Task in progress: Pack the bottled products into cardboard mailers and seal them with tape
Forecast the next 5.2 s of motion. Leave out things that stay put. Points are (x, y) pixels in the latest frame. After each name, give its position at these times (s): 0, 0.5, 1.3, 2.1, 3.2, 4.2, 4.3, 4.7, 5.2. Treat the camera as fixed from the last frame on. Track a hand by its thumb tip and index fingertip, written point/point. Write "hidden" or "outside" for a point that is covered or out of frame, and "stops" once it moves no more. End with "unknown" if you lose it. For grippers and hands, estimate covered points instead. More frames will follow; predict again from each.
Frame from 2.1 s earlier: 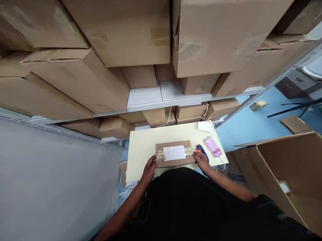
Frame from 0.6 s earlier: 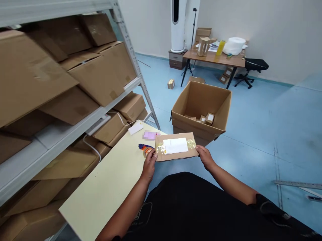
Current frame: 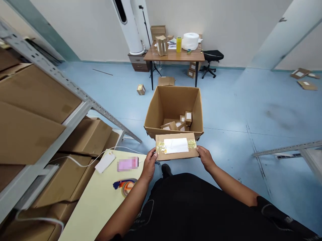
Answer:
taped cardboard mailer with white label: (176, 146) (174, 129) (175, 119) (187, 123) (187, 123) hidden hidden hidden hidden
left hand: (156, 154)/(157, 148) (151, 125)/(155, 122) (161, 110)/(161, 110) (157, 115)/(159, 116) (159, 137)/(160, 139) outside outside outside outside
right hand: (196, 147)/(193, 146) (187, 128)/(185, 129) (190, 112)/(189, 114) (181, 117)/(181, 120) (175, 124)/(175, 127) outside outside outside outside

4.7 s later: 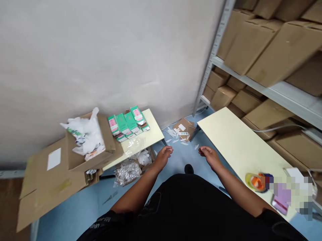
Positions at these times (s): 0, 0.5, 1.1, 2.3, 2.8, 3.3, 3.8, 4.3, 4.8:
left hand: (172, 149)/(173, 148) (156, 142)/(156, 142) (130, 132)/(130, 132) (140, 118)/(140, 119) (143, 121)/(141, 120) (141, 122)/(139, 120) (138, 119)/(136, 120) (135, 120)/(134, 119) (134, 120)/(134, 119)
right hand: (201, 148)/(199, 150) (181, 131)/(181, 134) (152, 125)/(153, 128) (143, 119)/(145, 121) (144, 121)/(147, 122) (143, 120)/(144, 121) (139, 116)/(140, 117) (137, 119)/(139, 116) (135, 120)/(138, 117)

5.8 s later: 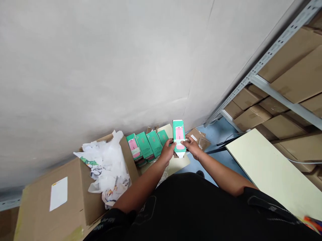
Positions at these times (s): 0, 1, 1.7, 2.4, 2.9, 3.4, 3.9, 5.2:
green product box with pink bottle picture: (179, 136) (282, 157) (300, 162) (288, 167) (292, 169) (314, 168) (313, 170) (310, 167)
left hand: (176, 141)/(175, 139) (270, 159)/(264, 156) (285, 162)/(280, 160) unknown
right hand: (181, 142)/(183, 138) (279, 162)/(273, 161) (292, 165)/(288, 168) (277, 174)/(281, 169) (280, 175)/(284, 172) (314, 178)/(307, 177) (311, 177)/(303, 177) (312, 182)/(313, 179)

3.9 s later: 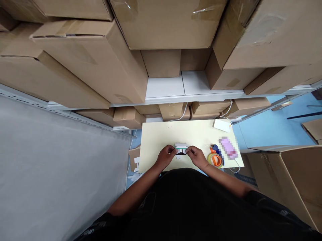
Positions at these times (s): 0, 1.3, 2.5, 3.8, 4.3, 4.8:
green product box with pink bottle picture: (181, 149) (180, 146) (181, 147) (168, 152) stops
pink bottle with steel lid and strap: hidden (180, 147) (181, 148) (183, 141) stops
left hand: (176, 149)/(174, 151) (171, 150)/(172, 140) (181, 153)/(179, 148) (181, 139)/(178, 126) (177, 141)/(175, 133) (182, 146)/(177, 135)
right hand: (187, 150)/(187, 153) (191, 150)/(190, 146) (186, 153)/(183, 145) (179, 148)/(181, 135) (185, 143)/(180, 135) (189, 139)/(184, 135)

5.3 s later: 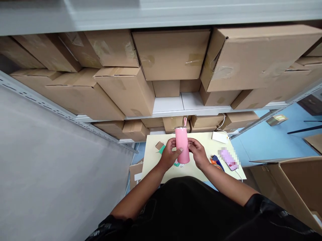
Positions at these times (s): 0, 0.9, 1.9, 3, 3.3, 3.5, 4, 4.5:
left hand: (183, 149)/(178, 140) (184, 147)/(178, 137) (182, 144)/(178, 135) (180, 143)/(177, 138) stops
right hand: (188, 144)/(186, 140) (187, 141)/(185, 136) (187, 138)/(184, 134) (184, 140)/(182, 135) (187, 137)/(184, 135) (186, 138)/(185, 135) (184, 138)/(183, 134) (182, 139)/(180, 139)

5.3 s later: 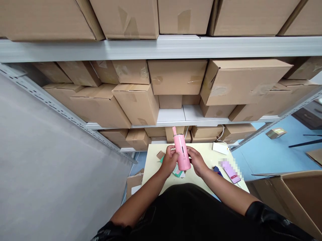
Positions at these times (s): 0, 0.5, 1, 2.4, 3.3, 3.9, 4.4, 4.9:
green product box with pink bottle picture: (174, 169) (174, 169) hidden (175, 162) stops
pink bottle with steel lid and strap: (182, 152) (182, 154) (185, 152) (182, 152) (179, 155) (178, 159) (177, 160) (177, 163)
right hand: (187, 149)/(184, 148) (183, 151)/(182, 148) (184, 151)/(185, 148) (181, 155)/(184, 147) (178, 163)/(179, 150) (180, 165)/(177, 155) (179, 165)/(177, 155) (181, 165)/(180, 157)

